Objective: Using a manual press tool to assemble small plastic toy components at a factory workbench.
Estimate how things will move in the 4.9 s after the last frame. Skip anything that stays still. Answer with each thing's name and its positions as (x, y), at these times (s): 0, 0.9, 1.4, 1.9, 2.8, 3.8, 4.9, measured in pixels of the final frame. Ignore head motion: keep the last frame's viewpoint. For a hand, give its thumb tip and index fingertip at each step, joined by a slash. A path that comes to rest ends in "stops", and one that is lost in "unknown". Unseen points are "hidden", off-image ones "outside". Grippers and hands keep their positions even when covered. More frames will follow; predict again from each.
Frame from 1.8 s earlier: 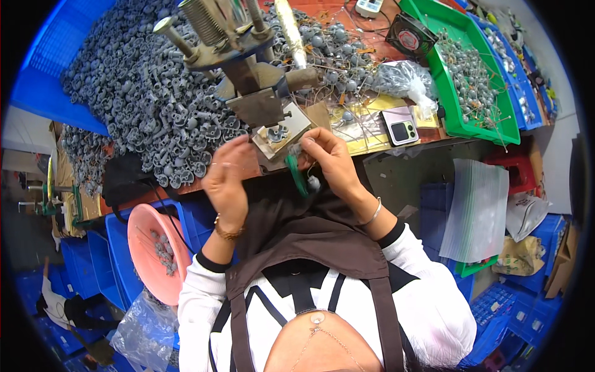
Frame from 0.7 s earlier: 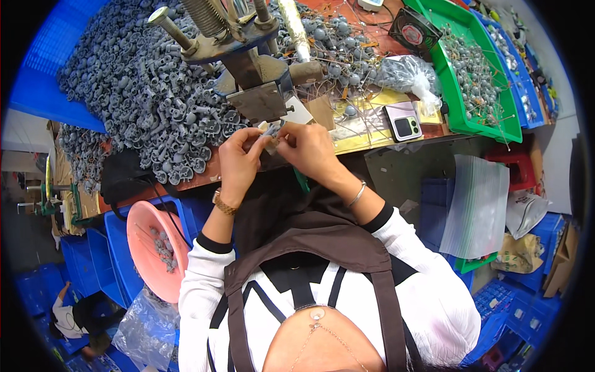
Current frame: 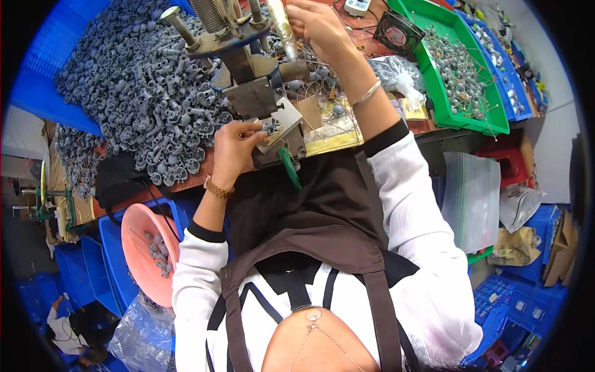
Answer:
press lever with red knob: (280, 20) (269, 42) stops
cord with gray ball: (296, 166) (294, 166) (300, 166) (142, 269) hidden hidden hidden
gray plastic half shell: (271, 126) (268, 129) (260, 189) hidden hidden hidden hidden
gray plastic socket piece: (263, 126) (262, 131) (250, 180) hidden hidden hidden hidden
cord with gray ball: hidden hidden (352, 17) (341, 48) (309, 141) (316, 197) (261, 151)
gray plastic half shell: hidden hidden hidden hidden (191, 128) (263, 128) (263, 128)
left hand: (262, 137)/(258, 127) (246, 146)/(256, 130) (228, 178)/(240, 191) (139, 279)/(143, 283) (199, 133)/(196, 125) (197, 126)/(197, 112) (236, 143)/(230, 120)
right hand: (281, 11)/(276, 8) (338, 29)/(341, 26) outside outside (378, 92)/(362, 90) (301, 153)/(296, 161) (267, 153)/(280, 160)

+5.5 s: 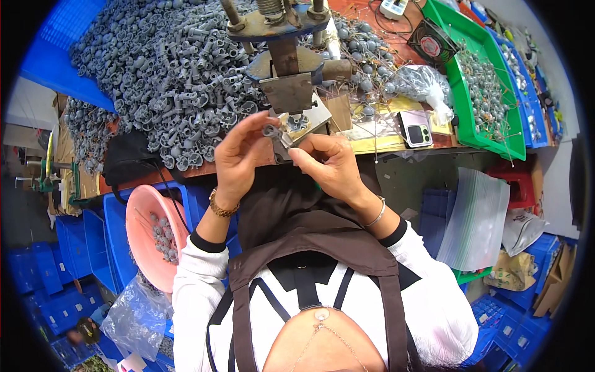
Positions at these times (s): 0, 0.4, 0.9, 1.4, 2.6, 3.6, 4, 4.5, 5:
cord with gray ball: (288, 149) (298, 160) hidden hidden (260, 170) hidden hidden hidden hidden
gray plastic half shell: (297, 121) (297, 121) (297, 121) (292, 121) (186, 200) hidden hidden hidden hidden
gray plastic socket piece: (273, 133) (291, 148) (287, 139) (285, 126) (172, 204) hidden hidden hidden hidden
cord with gray ball: hidden hidden hidden hidden hidden (413, 62) (376, 120) (379, 121) (349, 179)
gray plastic half shell: hidden hidden hidden hidden hidden (190, 170) (292, 123) stops
left hand: (265, 137)/(263, 111) (286, 159)/(296, 151) (281, 148)/(275, 129) (287, 129)/(283, 122) (154, 208)/(161, 221) (198, 163)/(197, 159) (300, 127)/(295, 120) (295, 128)/(287, 118) (251, 98)/(251, 87)
right hand: (294, 154)/(303, 161) (302, 138)/(291, 148) (298, 138)/(303, 134) (300, 136)/(309, 134) (394, 22)/(388, 27) (463, 24)/(443, 21) (440, 74)/(418, 82) (433, 88)/(412, 90) (355, 166)/(350, 180)

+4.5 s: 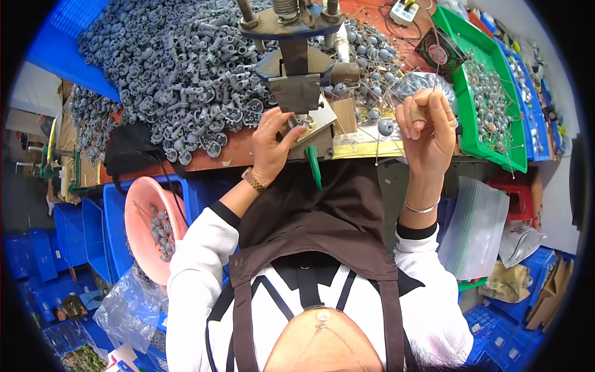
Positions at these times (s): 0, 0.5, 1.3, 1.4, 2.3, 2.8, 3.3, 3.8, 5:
cord with gray ball: (386, 126) (352, 181) (319, 150) (319, 150) (319, 156) (328, 174) (311, 168) (322, 166) (143, 222)
gray plastic half shell: (299, 123) (302, 123) (302, 123) (302, 123) (302, 123) (302, 123) (300, 121) (305, 119) (117, 232)
gray plastic socket piece: hidden hidden (272, 116) (273, 116) (278, 131) (311, 140) (292, 126) (295, 119) (110, 233)
left hand: (300, 128)/(294, 118) (259, 95)/(259, 84) (263, 124)/(267, 114) (263, 126)/(268, 115) (265, 138)/(272, 128) (255, 146)/(271, 136) (287, 134)/(285, 123) (294, 128)/(294, 116) (105, 230)/(108, 239)
right hand: (441, 98)/(420, 98) (359, 169)/(354, 182) (319, 133)/(318, 151) (319, 133)/(318, 151) (320, 145)/(323, 163) (320, 134)/(323, 132) (302, 132)/(309, 128) (348, 90)/(349, 93) (370, 202)/(366, 204)

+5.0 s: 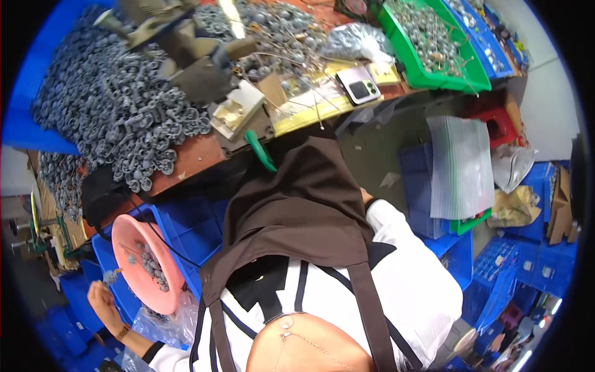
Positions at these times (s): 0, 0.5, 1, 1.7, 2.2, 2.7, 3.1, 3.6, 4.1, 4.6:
cord with gray ball: hidden hidden hidden hidden (268, 3) (278, 8) (293, 15) (280, 147) (264, 146) (250, 136)
gray plastic half shell: hidden hidden hidden hidden hidden hidden (110, 124) (235, 115) stops
left hand: (101, 278)/(106, 286) (179, 193)/(201, 203) (175, 167)/(184, 166) (191, 168)/(202, 170) (161, 142)/(165, 138) (123, 134)/(116, 132) (123, 124)/(115, 118) (243, 124)/(239, 111) (186, 120)/(172, 111) (215, 126)/(208, 119)
right hand: (342, 172)/(339, 175) (327, 160)/(326, 161) (335, 166)/(336, 167) (300, 25)/(300, 22) outside outside (350, 19)/outside (299, 127)/(284, 122) (270, 138)/(261, 136) (256, 131)/(264, 133)

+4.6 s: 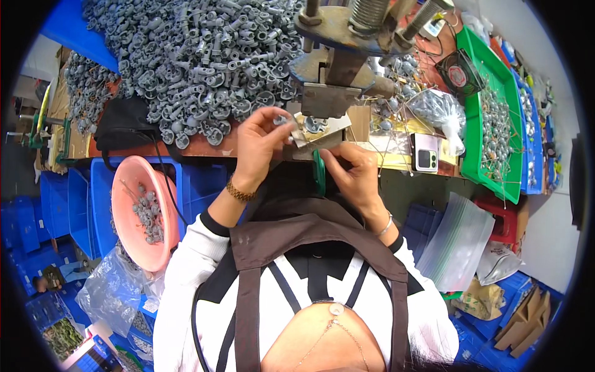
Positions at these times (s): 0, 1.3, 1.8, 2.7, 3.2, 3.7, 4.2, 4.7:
cord with gray ball: (321, 153) (321, 160) (326, 170) (326, 170) (309, 158) hidden hidden hidden
gray plastic half shell: (314, 124) (314, 124) (315, 125) (314, 124) (231, 185) hidden hidden hidden
gray plastic socket piece: (280, 121) (310, 140) (302, 126) (304, 126) (205, 178) hidden hidden hidden
cord with gray ball: hidden hidden hidden hidden (434, 25) (435, 89) (406, 161) (392, 170)
gray plastic half shell: hidden hidden hidden hidden hidden hidden (259, 105) (317, 126)
left hand: (288, 123)/(284, 111) (310, 149)/(309, 131) (306, 134)/(308, 120) (283, 133)/(299, 122) (177, 173)/(183, 188) (147, 185)/(140, 174) (263, 117)/(265, 101) (318, 135)/(311, 122)
right hand: (328, 153)/(335, 158) (321, 139)/(321, 135) (364, 101)/(363, 98) (405, 47)/(407, 39) (467, 15)/(463, 14) (464, 44)/(452, 35) (453, 137)/(445, 113) (403, 171)/(389, 167)

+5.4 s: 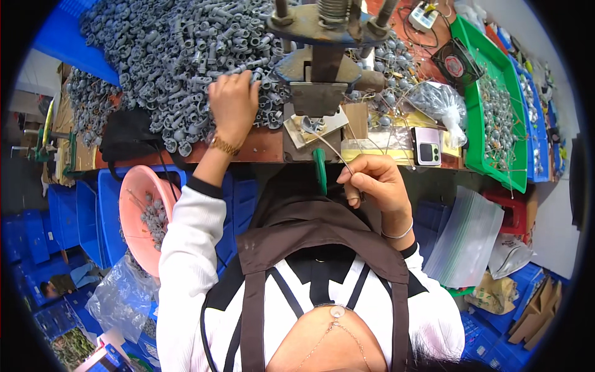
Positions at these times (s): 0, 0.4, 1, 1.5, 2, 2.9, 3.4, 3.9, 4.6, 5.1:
press lever with red knob: (367, 56) (367, 56) (367, 56) (367, 56) (367, 56) (367, 56) (367, 56) (380, 201) (369, 54) (369, 54)
cord with gray ball: (358, 191) (351, 183) (327, 196) (326, 195) (331, 195) (322, 168) (317, 155) (327, 170) (141, 194) hidden
gray plastic half shell: (313, 125) (313, 125) (313, 125) (313, 125) (313, 125) (313, 125) (315, 124) (311, 127) (102, 214) hidden
gray plastic socket piece: hidden hidden hidden (296, 138) (309, 157) (303, 131) (303, 125) (299, 128) (101, 224) hidden
left hand: (255, 85)/(251, 82) (258, 97)/(259, 88) (268, 125)/(268, 113) (291, 144)/(288, 136) (305, 163)/(311, 142) (304, 142)/(301, 131) (301, 133)/(304, 119) (300, 134)/(297, 128) (99, 232)/(101, 247) (204, 153)/(194, 146)
right hand: (355, 175)/(348, 182) (346, 171)/(340, 175) (326, 161)/(322, 169) (315, 165)/(315, 178) (318, 164)/(317, 173) (317, 134)/(321, 128) (345, 111)/(349, 104) (341, 183)/(362, 175) (393, 41)/(399, 46) (465, 8)/(454, 2)

